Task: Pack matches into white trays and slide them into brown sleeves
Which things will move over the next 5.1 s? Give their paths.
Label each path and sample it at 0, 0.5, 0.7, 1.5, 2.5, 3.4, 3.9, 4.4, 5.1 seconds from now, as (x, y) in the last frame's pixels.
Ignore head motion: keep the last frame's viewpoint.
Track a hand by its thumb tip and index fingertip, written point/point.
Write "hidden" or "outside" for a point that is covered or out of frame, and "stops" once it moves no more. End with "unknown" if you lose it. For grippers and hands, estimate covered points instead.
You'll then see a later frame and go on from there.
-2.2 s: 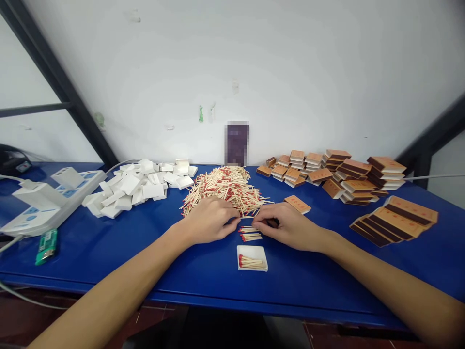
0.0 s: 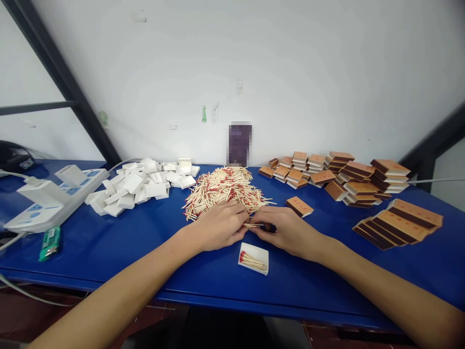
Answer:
white match tray: (254, 259) (254, 259) (254, 259) (255, 258) (255, 251) (258, 252) (254, 247) (252, 248) (261, 263)
small bunch of red-tipped matches: (252, 226) (250, 226) (250, 227) (254, 256) (254, 249) (258, 248) (254, 245) hidden hidden
left hand: (246, 228)/(243, 226) (246, 227)/(242, 225) (245, 227)/(240, 227) (245, 269)/(248, 253) (249, 265)/(237, 243) (247, 251)/(243, 247) (247, 245)/(246, 244) (246, 242)/(248, 225) (236, 213)/(242, 214)
right hand: (253, 228)/(252, 231) (253, 229)/(254, 232) (255, 228)/(255, 232) (265, 260)/(272, 265) (266, 249)/(268, 251) (258, 256)/(259, 249) (261, 261)/(260, 243) (267, 218)/(260, 216) (263, 216)/(259, 217)

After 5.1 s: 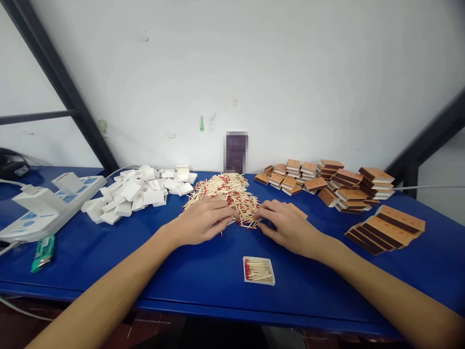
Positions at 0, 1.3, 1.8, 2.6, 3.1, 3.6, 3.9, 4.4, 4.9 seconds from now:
left hand: (233, 220)/(239, 221) (234, 243)/(234, 244) (236, 231)/(234, 234) (236, 229)/(230, 235) (233, 237)/(235, 237) (233, 244)/(238, 241) (233, 245)/(240, 242) (232, 240)/(238, 242) (234, 239)/(239, 242)
right hand: (259, 223)/(256, 224) (253, 234)/(251, 238) (250, 239)/(247, 243) (250, 236)/(247, 240) (252, 234)/(245, 238) (253, 232)/(248, 236) (252, 237)/(248, 241) stops

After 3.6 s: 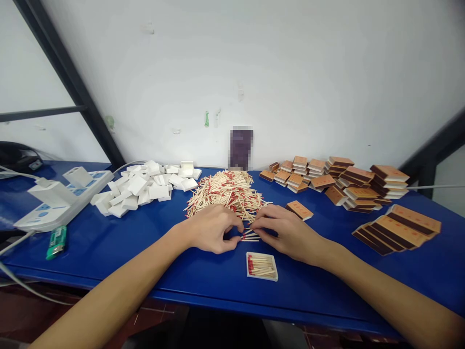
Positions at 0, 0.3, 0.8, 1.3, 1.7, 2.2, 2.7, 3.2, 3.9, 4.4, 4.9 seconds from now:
small bunch of red-tipped matches: (250, 236) (249, 236) (249, 236) (250, 236) (250, 237) (251, 238) (252, 238) (253, 239) (255, 244) stops
left hand: (237, 239)/(241, 237) (237, 240)/(244, 238) (235, 235)/(242, 237) (238, 235)/(243, 237) (241, 240)/(243, 236) (237, 239)/(243, 237) (235, 228)/(241, 233) (235, 229)/(240, 233) (235, 228)/(241, 233) (245, 232)/(245, 231) (247, 232)/(253, 226)
right hand: (257, 228)/(252, 231) (256, 233)/(252, 236) (255, 235)/(253, 239) (259, 234)/(253, 238) (257, 235)/(253, 240) (255, 242)/(254, 240) (254, 244)/(254, 241) (256, 244)/(257, 246) (259, 229)/(264, 231) (259, 222)/(264, 229) (259, 221)/(265, 224)

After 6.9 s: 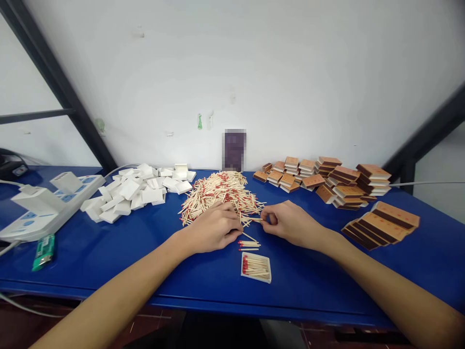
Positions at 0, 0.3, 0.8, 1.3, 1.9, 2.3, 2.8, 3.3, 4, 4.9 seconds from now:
left hand: (241, 232)/(241, 236) (241, 232)/(242, 235) (239, 231)/(246, 230) (240, 230)/(250, 228) (240, 229)/(249, 226) (242, 224)/(238, 227) (239, 233)/(239, 237) (239, 236)/(241, 236) (238, 238)/(234, 238) (238, 235)/(241, 238)

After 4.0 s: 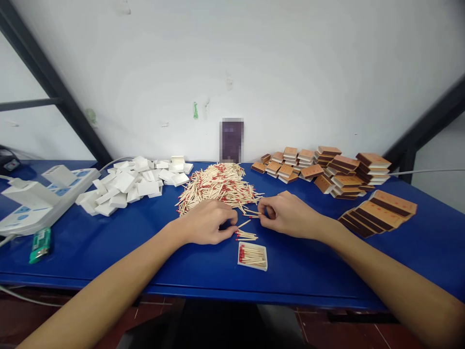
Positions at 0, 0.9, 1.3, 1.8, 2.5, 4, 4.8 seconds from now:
left hand: (235, 229)/(230, 229) (234, 226)/(237, 228) (232, 226)/(233, 229) (239, 223)/(237, 221) (235, 222)/(234, 224) (234, 221)/(237, 220) (238, 227)/(237, 226)
right hand: (264, 217)/(266, 220) (258, 207)/(263, 213) (258, 210)/(263, 218) (257, 217)/(259, 224) (262, 206)/(270, 215) (257, 219)/(259, 223) (252, 217)/(254, 220)

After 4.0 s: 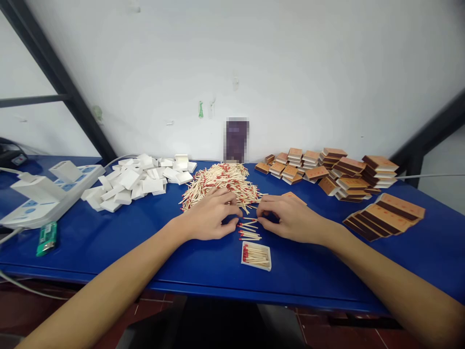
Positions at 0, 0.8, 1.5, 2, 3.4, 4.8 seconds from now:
small bunch of red-tipped matches: (250, 235) (250, 235) (250, 235) (250, 235) (250, 228) (252, 220)
right hand: (261, 219)/(263, 223) (256, 217)/(257, 220) (251, 221)/(253, 224) (250, 222)/(252, 225) (250, 235)/(251, 229) (256, 222)/(255, 224)

